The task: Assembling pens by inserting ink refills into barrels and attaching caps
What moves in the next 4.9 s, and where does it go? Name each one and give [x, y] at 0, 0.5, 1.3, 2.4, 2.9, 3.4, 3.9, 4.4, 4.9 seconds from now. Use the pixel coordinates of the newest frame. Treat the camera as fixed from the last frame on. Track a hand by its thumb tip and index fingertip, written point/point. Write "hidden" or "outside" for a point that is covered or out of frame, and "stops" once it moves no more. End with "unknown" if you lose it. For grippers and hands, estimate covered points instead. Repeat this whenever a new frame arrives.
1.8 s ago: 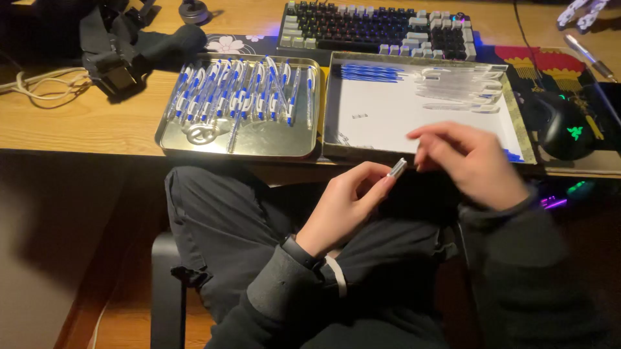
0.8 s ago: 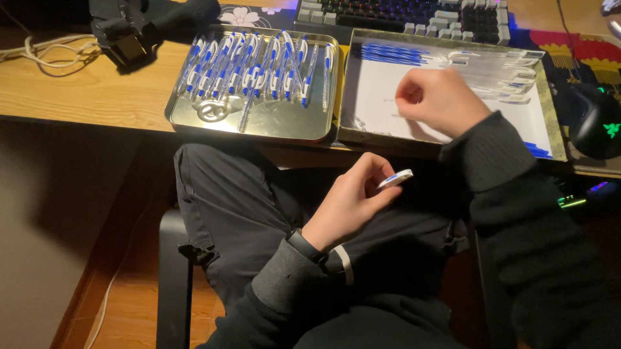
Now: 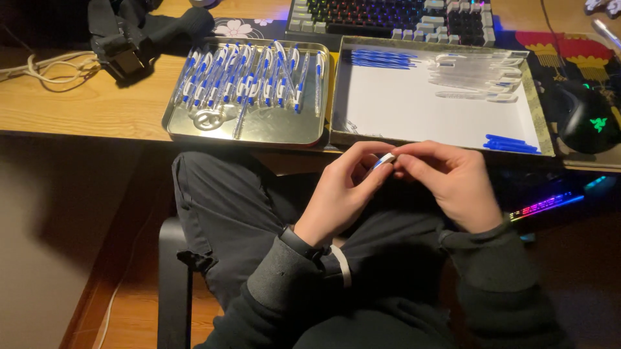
clear pen barrel with white clip: [380, 163] [373, 164] [369, 172] [372, 183] [377, 184] [375, 179] [359, 163] [340, 158] [339, 176]
small metal spring: [401, 148] [388, 159] hidden hidden hidden hidden hidden hidden hidden
thin blue ink refill: hidden hidden hidden hidden [378, 85] [402, 50] [404, 113] [390, 156] [390, 166]
left hand: [394, 168]/[395, 147] [383, 173]/[382, 151] [380, 177]/[382, 157] [382, 187]/[385, 170] [385, 187]/[391, 180] [383, 182]/[390, 172] [367, 168]/[376, 150] [354, 157]/[358, 156] [357, 171]/[357, 166]
right hand: [397, 159]/[394, 151] [394, 155]/[391, 151] [399, 98]/[394, 84] [376, 99]/[394, 77] [406, 93]/[398, 83] [423, 88]/[410, 43] [432, 138]/[439, 121] [422, 174]/[420, 166] [431, 160]/[427, 155]

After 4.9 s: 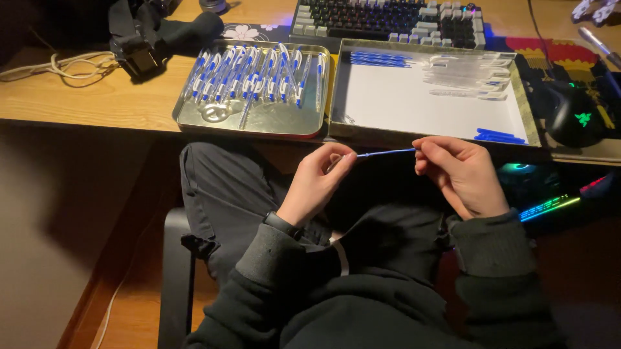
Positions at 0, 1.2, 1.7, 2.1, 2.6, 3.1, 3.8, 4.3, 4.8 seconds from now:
clear pen barrel with white clip: [338, 162] [334, 182] [336, 184] [341, 182] [336, 180] [339, 182] [338, 185] [343, 186] [346, 175]
thin blue ink refill: [386, 152] [384, 169] [388, 163] [392, 163] [386, 166] hidden hidden hidden hidden
blue pen cap: hidden hidden hidden hidden hidden hidden [497, 137] [489, 88] [409, 125]
left hand: [354, 157]/[355, 152] [358, 181]/[355, 174] [359, 181]/[357, 174] [365, 180]/[363, 172] [362, 179]/[360, 171] [362, 182]/[364, 172] [363, 183]/[365, 176] [367, 185]/[370, 177] [375, 171]/[376, 158]
right hand: [424, 146]/[420, 142] [420, 146]/[413, 154] [427, 140]/[417, 144] [429, 140]/[420, 147] [418, 145]/[412, 150] [456, 102]/[453, 103] [483, 130]/[490, 132] [493, 95]/[491, 63] [417, 117]/[424, 102]

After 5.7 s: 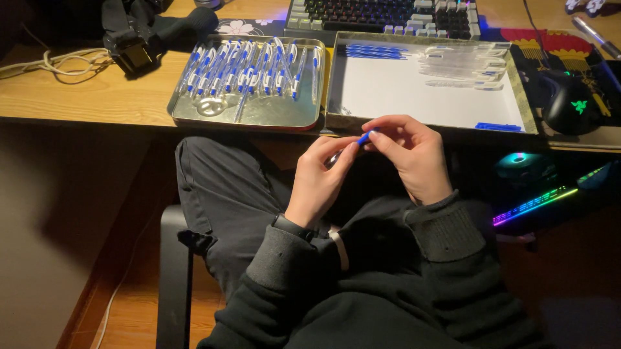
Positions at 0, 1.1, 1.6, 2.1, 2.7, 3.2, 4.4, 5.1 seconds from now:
clear pen barrel with white clip: [335, 158] [350, 150] [349, 149] [349, 150] [338, 139] [267, 121] [221, 123] [231, 98]
blue pen cap: [365, 139] [368, 140] [367, 143] [364, 143] [350, 125] [280, 113] [232, 110] hidden
metal tin lid holding pens: [248, 82] [248, 82] [248, 82] [248, 82] [248, 82] [247, 82] [213, 82] [213, 82]
white-lined parts box: [427, 85] [427, 85] [427, 85] [427, 85] [427, 85] [425, 85] [380, 84] [383, 86]
left hand: [358, 147]/[360, 137] [354, 155]/[351, 142] [355, 154]/[351, 138] [356, 155]/[354, 142] [333, 148]/[340, 141] [288, 124]/[271, 120] [244, 130]/[233, 124] [231, 105]/[231, 101]
right hand: [369, 133]/[373, 120] [376, 129]/[369, 132] [373, 135]/[354, 140] [370, 138]/[357, 138] [419, 124]/[403, 137] [493, 112]/[492, 104] [415, 129]/[419, 123] [406, 145]/[414, 124]

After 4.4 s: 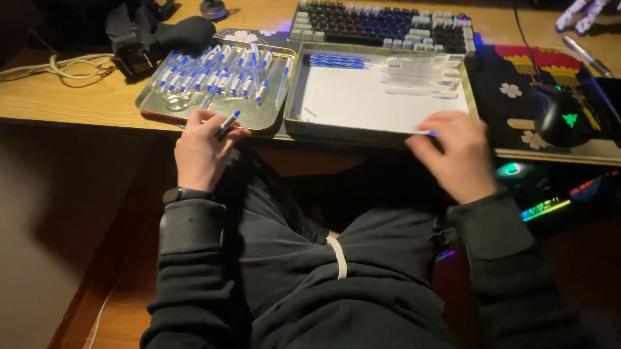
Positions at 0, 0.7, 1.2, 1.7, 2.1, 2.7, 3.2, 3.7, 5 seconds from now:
clear pen barrel with white clip: [224, 126] [235, 102] [240, 52] hidden hidden hidden hidden hidden hidden
clear pen barrel with white clip: [423, 94] [423, 94] [423, 94] [423, 94] [417, 96] [391, 104] [306, 149] [295, 162] [315, 137]
small metal spring: [310, 111] [310, 111] [310, 111] [310, 111] [310, 111] [310, 111] [310, 111] [310, 111] [374, 113]
left hand: [246, 134]/[236, 127] [236, 108]/[235, 105] [251, 51]/[247, 47] [261, 65]/[256, 61] [308, 137]/[311, 126] [346, 138]/[344, 124] [285, 129]/[293, 135] [286, 137]/[291, 137] [335, 156]/[319, 105]
right hand: [413, 136]/[418, 130] [405, 151]/[413, 131] [411, 146]/[413, 138] [429, 103]/[425, 97] [419, 108]/[419, 94] [394, 111]/[387, 100] [347, 97]/[342, 98] [318, 130]/[316, 116] [376, 114]/[375, 99]

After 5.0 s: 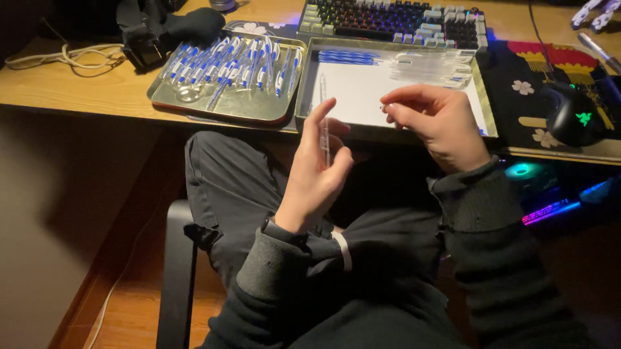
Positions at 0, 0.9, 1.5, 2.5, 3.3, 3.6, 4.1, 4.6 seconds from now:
clear pen barrel with white clip: [325, 131] [369, 147] [360, 142] [354, 137] [351, 139] [350, 140] [348, 142] [342, 144]
small metal spring: [384, 109] [378, 125] [374, 128] hidden hidden hidden hidden hidden
left hand: [344, 150]/[329, 99] [363, 162]/[365, 148] [353, 151]/[352, 147] [355, 146]/[348, 140] [353, 150]/[346, 144] [353, 150]/[345, 145] [351, 152]/[343, 145] [345, 154]/[338, 148]
right hand: [386, 109]/[385, 94] [380, 122]/[378, 113] [376, 125]/[374, 118] [374, 123]/[364, 116] [343, 89]/[344, 75] [345, 84]/[348, 69] [342, 79]/[349, 67] [342, 78]/[349, 65]

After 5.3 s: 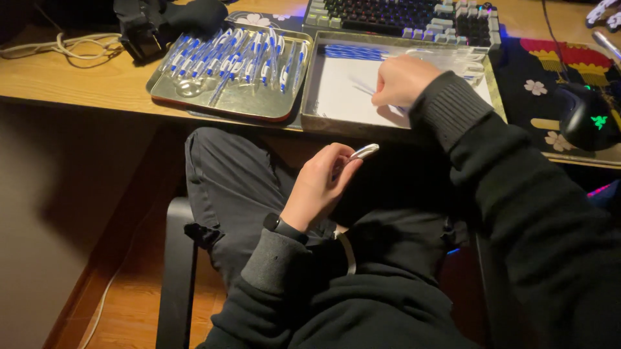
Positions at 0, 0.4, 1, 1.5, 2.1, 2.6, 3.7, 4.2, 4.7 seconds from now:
clear pen barrel with white clip: [359, 154] [366, 156] [362, 159] [358, 161] [354, 160] [352, 165] [355, 164] [354, 158] [350, 159]
thin blue ink refill: [376, 96] [414, 64] [482, 68] [446, 89] [423, 112] [417, 118] [394, 128] [379, 143] hidden
left hand: [360, 164]/[353, 161] [364, 169]/[359, 162] [358, 168]/[363, 158] [366, 165]/[360, 164] [361, 165]/[372, 148] [368, 164]/[374, 153] [369, 164]/[373, 152] [370, 160]/[369, 146] [362, 159]/[366, 150]
right hand: [380, 101]/[386, 107] [415, 79]/[422, 41] [472, 65]/[464, 73] [442, 84]/[488, 39] [422, 110]/[461, 76] [416, 114]/[457, 84] [391, 131]/[417, 100] [389, 129]/[400, 106] [452, 108]/[448, 101]

